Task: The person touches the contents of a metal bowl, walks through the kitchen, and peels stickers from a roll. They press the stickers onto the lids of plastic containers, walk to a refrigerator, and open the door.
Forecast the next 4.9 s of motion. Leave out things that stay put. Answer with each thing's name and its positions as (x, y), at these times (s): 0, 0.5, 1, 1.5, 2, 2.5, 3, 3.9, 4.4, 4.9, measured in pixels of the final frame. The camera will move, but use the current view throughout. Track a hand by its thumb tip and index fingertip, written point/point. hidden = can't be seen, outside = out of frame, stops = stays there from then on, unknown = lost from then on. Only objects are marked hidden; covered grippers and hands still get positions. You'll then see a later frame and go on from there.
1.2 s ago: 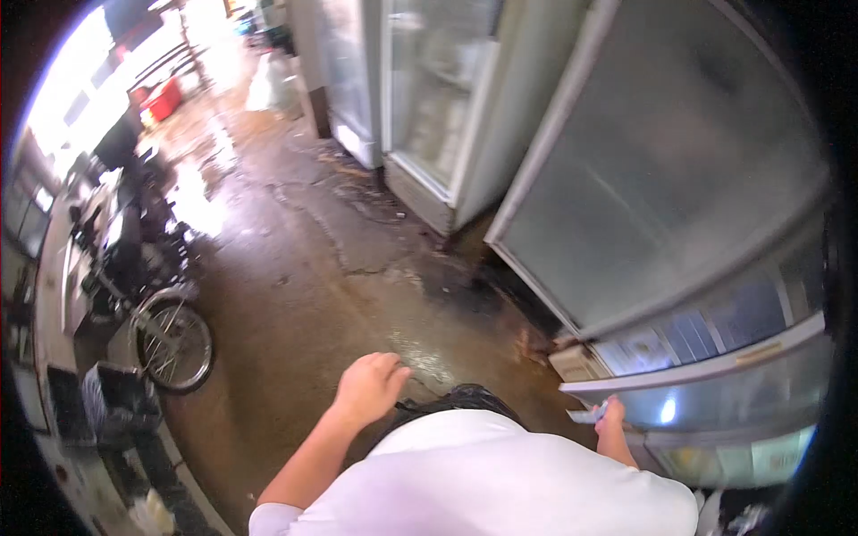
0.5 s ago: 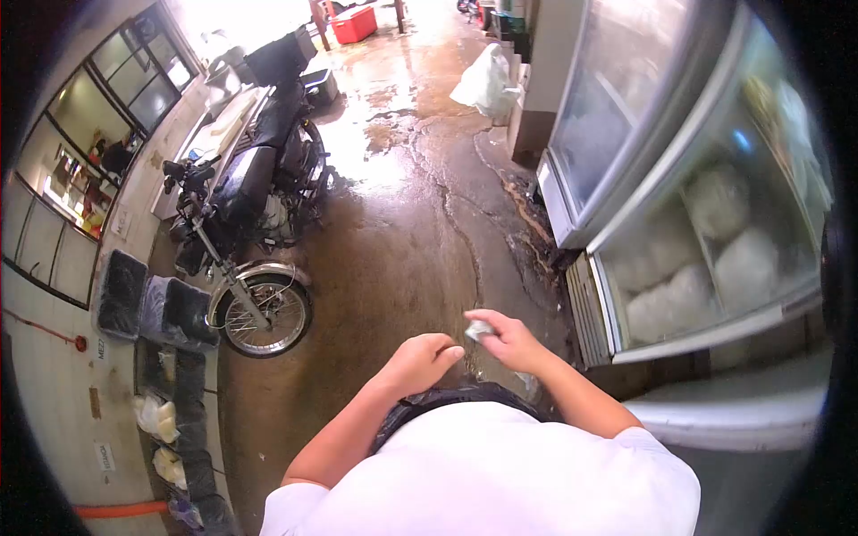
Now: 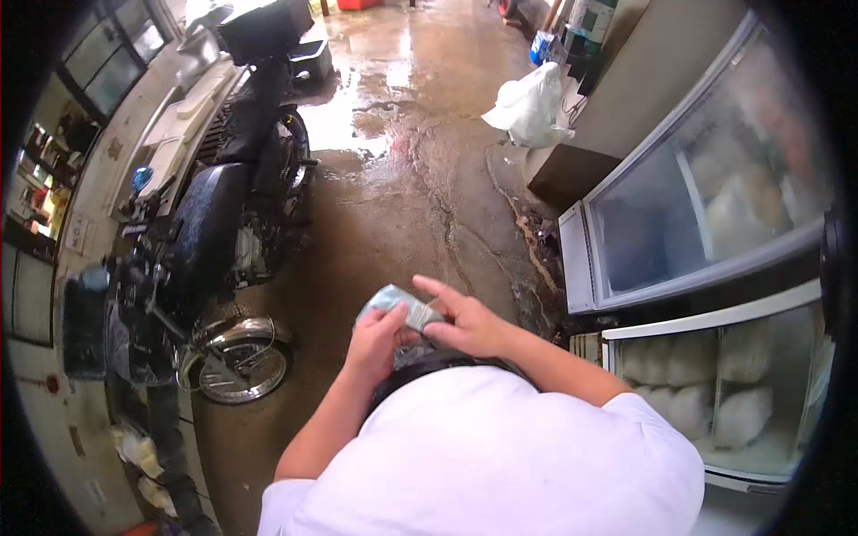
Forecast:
light blue sticker strip: (402, 308) (410, 94) (415, 18) outside (539, 8) (600, 32) (668, 65) (715, 84) (721, 88) (696, 84)
left hand: (402, 302)/(411, 299) (405, 80)/(407, 82) (421, 18)/(423, 20) outside (536, 0)/(538, 2) (600, 26)/(602, 28) (664, 49)/(665, 56) (716, 84)/(715, 85) (721, 87)/(720, 87) (694, 80)/(693, 81)
right hand: (432, 326)/(421, 277) (439, 112)/(434, 111) (429, 24)/(428, 28) outside/(472, 2) (544, 12)/(542, 15) (603, 39)/(601, 40) (668, 74)/(668, 74) (717, 85)/(716, 85) (722, 89)/(720, 89) (709, 113)/(708, 114)

